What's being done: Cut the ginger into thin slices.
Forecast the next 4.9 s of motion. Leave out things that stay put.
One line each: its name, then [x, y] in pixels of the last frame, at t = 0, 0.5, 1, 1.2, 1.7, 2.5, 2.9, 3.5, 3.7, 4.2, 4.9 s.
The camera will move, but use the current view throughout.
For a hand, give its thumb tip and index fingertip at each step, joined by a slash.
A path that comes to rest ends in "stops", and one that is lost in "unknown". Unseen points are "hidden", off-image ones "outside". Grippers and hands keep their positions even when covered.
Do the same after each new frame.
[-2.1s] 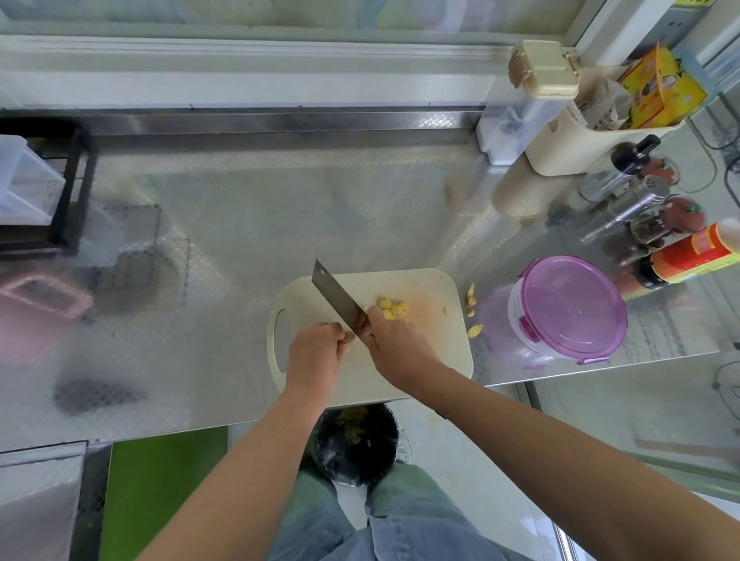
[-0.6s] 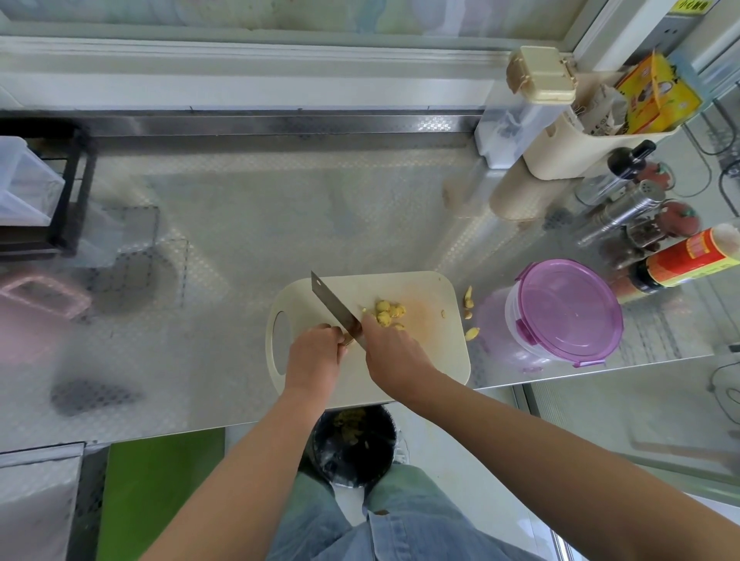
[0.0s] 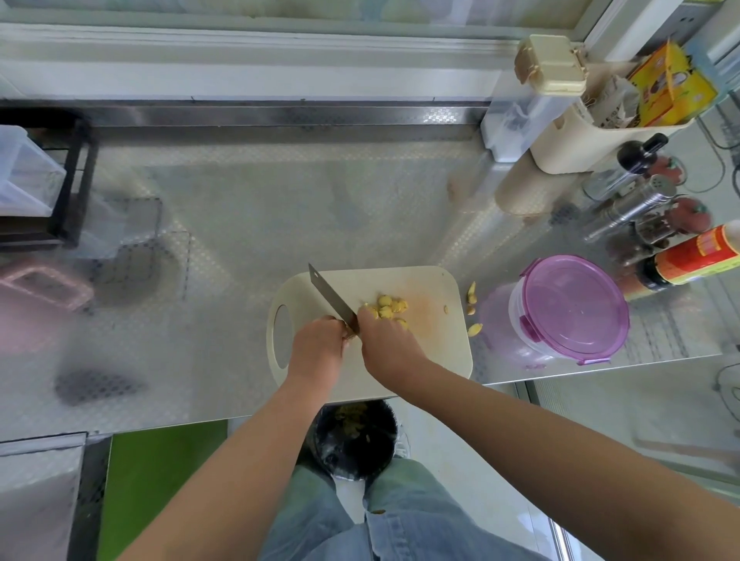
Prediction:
steel cleaver with black handle: [338, 303] [332, 299] [335, 298] [344, 309] [342, 308] [356, 291] [344, 302] [337, 299] [345, 310] stops

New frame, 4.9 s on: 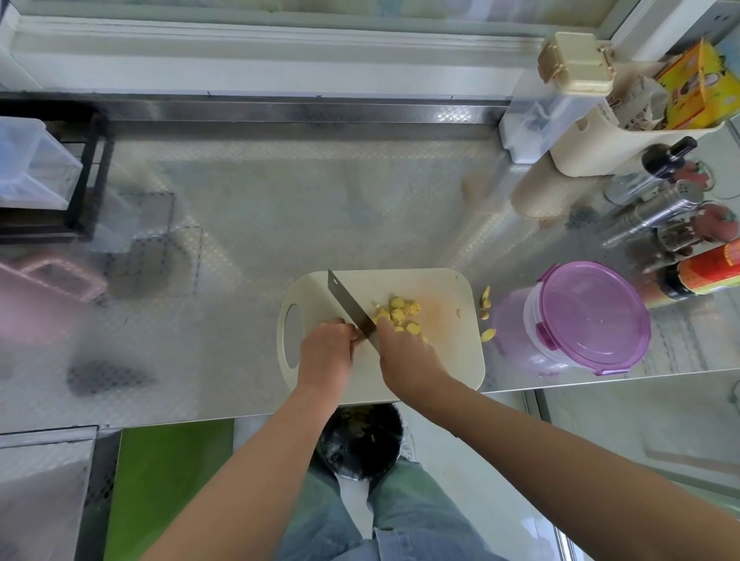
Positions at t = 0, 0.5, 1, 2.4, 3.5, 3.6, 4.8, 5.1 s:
steel cleaver with black handle: [354, 310] [356, 312] [353, 308] [355, 313] [348, 303] [349, 296] [357, 303] [355, 305]
right hand: [392, 347]/[378, 325] [393, 346]/[380, 327] [390, 344]/[376, 322] [394, 353]/[381, 336] [386, 338]/[375, 327] [380, 330]/[376, 323] [391, 333]/[384, 320] [389, 335]/[381, 320]

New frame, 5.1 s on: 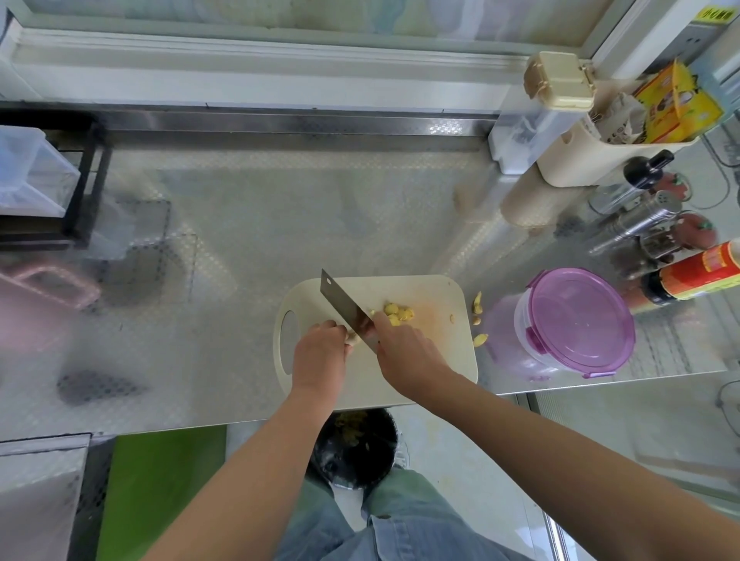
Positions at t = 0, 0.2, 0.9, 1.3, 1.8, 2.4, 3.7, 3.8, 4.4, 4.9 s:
right hand: [383, 340]/[376, 324] [386, 341]/[376, 323] [375, 335]/[368, 326] [374, 330]/[375, 328] [383, 342]/[370, 327] [389, 349]/[374, 331] [375, 326]/[378, 323] [375, 331]/[376, 326] [382, 339]/[372, 328] [385, 345]/[371, 327]

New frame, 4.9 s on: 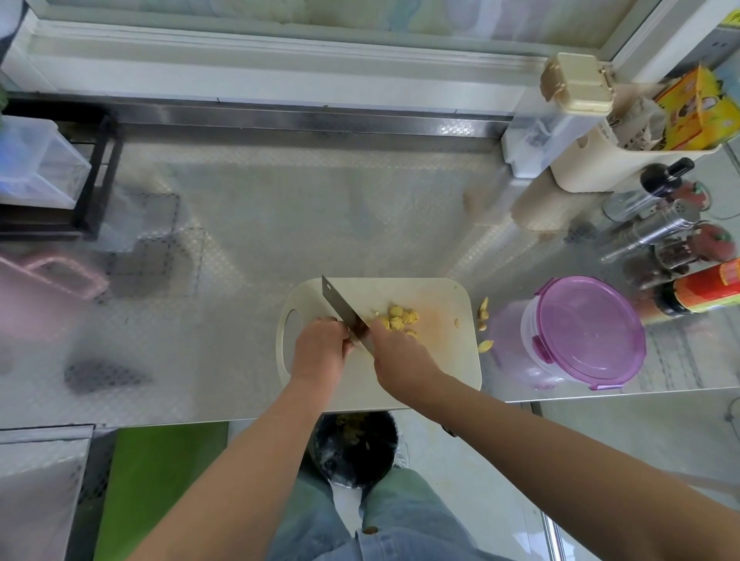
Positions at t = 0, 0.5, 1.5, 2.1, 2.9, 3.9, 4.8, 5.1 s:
steel cleaver with black handle: [349, 315] [348, 312] [342, 307] [342, 306] [356, 302] [339, 309] [343, 310] [338, 303]
left hand: [347, 333]/[345, 337] [346, 335]/[347, 337] [348, 333]/[347, 336] [348, 333]/[348, 335] [343, 355]/[342, 345] [335, 339]/[341, 337] [338, 333]/[345, 332] [339, 333]/[341, 334]
right hand: [388, 349]/[375, 329] [386, 348]/[371, 327] [376, 343]/[367, 334] [378, 346]/[368, 333] [374, 334]/[377, 327] [379, 344]/[367, 330] [380, 349]/[365, 330] [373, 341]/[362, 332]

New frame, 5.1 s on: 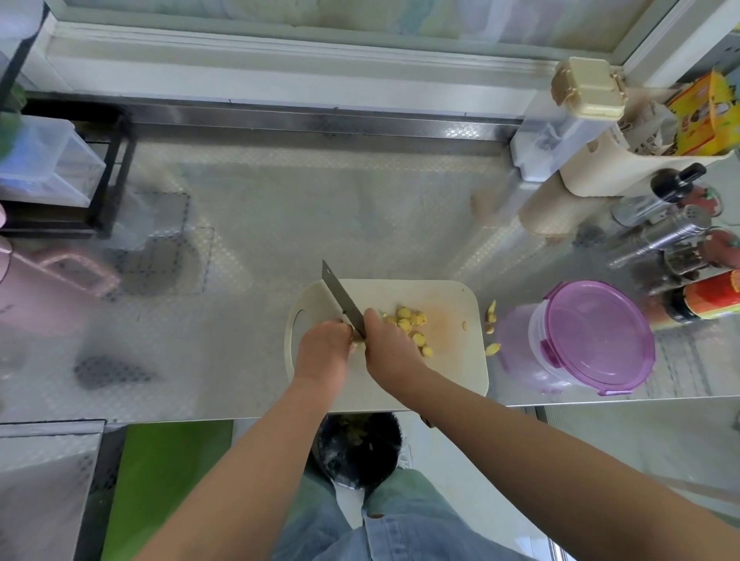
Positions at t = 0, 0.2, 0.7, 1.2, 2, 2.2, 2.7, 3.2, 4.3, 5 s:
steel cleaver with black handle: [347, 304] [350, 311] [351, 312] [354, 308] [354, 308] [354, 312] [349, 309] [350, 309] [350, 311] [355, 318]
right hand: [381, 343]/[371, 334] [387, 349]/[374, 332] [389, 353]/[375, 331] [383, 344]/[381, 337] [389, 344]/[382, 331] [389, 346]/[380, 333] [386, 343]/[375, 333] [385, 346]/[375, 334] [386, 352]/[372, 332] [392, 354]/[380, 333]

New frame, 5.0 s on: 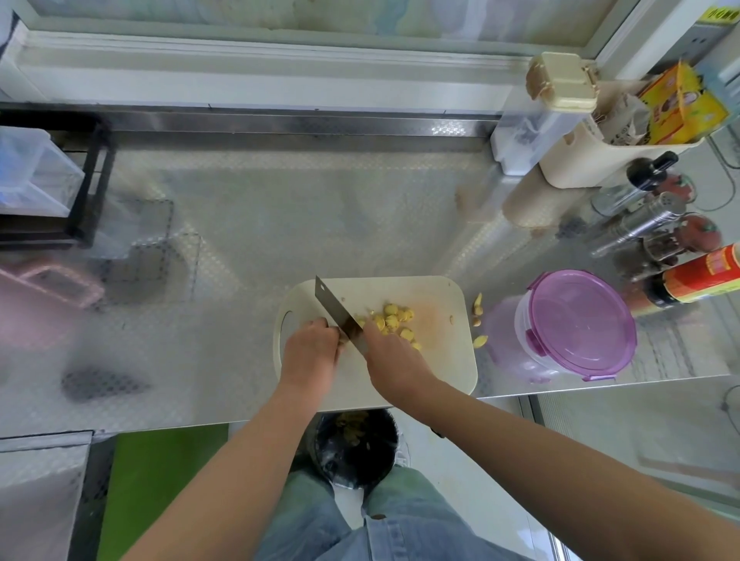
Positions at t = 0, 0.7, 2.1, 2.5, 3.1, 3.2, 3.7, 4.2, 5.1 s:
steel cleaver with black handle: [342, 316] [335, 311] [343, 303] [340, 315] [325, 308] [327, 307] [338, 321] stops
left hand: [334, 340]/[334, 338] [323, 370]/[331, 359] [335, 353]/[335, 345] [332, 348]/[336, 351] [332, 339]/[337, 340] stops
right hand: [381, 350]/[368, 330] [373, 350]/[364, 341] [363, 334]/[369, 331] [377, 350]/[366, 334] [364, 342]/[352, 332] [364, 344]/[352, 333] [379, 358]/[364, 343] [378, 354]/[366, 342] [381, 360]/[366, 348]

